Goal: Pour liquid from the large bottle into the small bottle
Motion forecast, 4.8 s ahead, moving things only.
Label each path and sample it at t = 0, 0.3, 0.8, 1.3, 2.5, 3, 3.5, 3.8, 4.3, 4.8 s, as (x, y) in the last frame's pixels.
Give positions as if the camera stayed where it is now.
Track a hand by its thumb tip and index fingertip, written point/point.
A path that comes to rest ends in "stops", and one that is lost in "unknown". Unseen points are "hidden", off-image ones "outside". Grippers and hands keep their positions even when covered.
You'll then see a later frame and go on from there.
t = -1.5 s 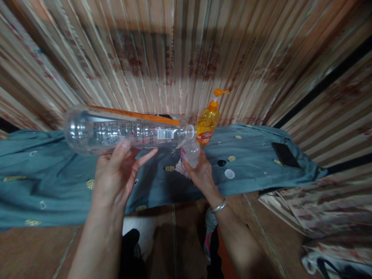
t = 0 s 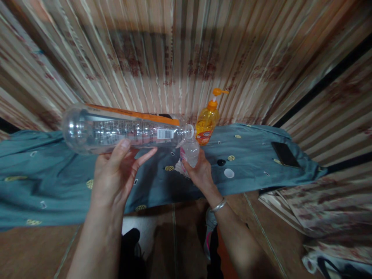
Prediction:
left hand: (134, 139)/(129, 140) (134, 140)/(128, 138) (136, 140)/(127, 139) (136, 139)/(127, 139) (139, 144)/(129, 141) stops

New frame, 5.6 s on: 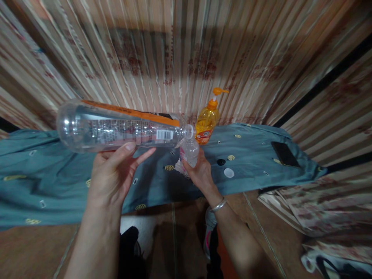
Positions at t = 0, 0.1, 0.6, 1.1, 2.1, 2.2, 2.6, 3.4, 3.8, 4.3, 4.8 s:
left hand: (140, 144)/(128, 142) (140, 144)/(128, 142) (139, 143)/(129, 145) (140, 144)/(130, 141) (139, 143)/(131, 139) (138, 143)/(132, 139) (138, 143)/(131, 140) (138, 143)/(133, 140) (139, 142)/(133, 138) stops

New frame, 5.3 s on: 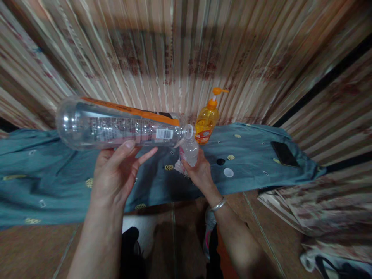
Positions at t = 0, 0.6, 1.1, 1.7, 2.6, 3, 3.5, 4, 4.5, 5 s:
left hand: (138, 142)/(131, 138) (140, 141)/(130, 141) (139, 141)/(126, 151) (140, 140)/(128, 150) (140, 139)/(131, 144) stops

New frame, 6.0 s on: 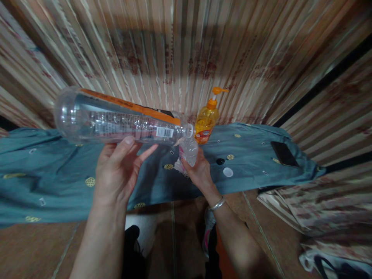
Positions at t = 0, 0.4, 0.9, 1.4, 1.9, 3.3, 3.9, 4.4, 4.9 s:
left hand: (140, 136)/(130, 136) (140, 137)/(130, 139) (145, 140)/(133, 134) stops

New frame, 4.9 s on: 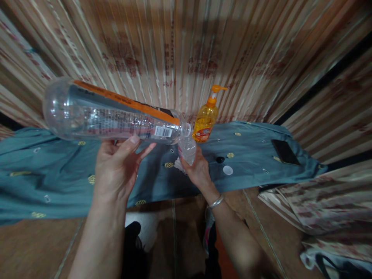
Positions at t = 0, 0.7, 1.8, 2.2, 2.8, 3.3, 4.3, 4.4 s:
large clear plastic bottle with orange label: (116, 116) (121, 119) (107, 120) stops
left hand: (143, 137)/(130, 136) (146, 139)/(134, 136) (134, 140)/(125, 139) (135, 141)/(125, 140) (137, 140)/(123, 139) stops

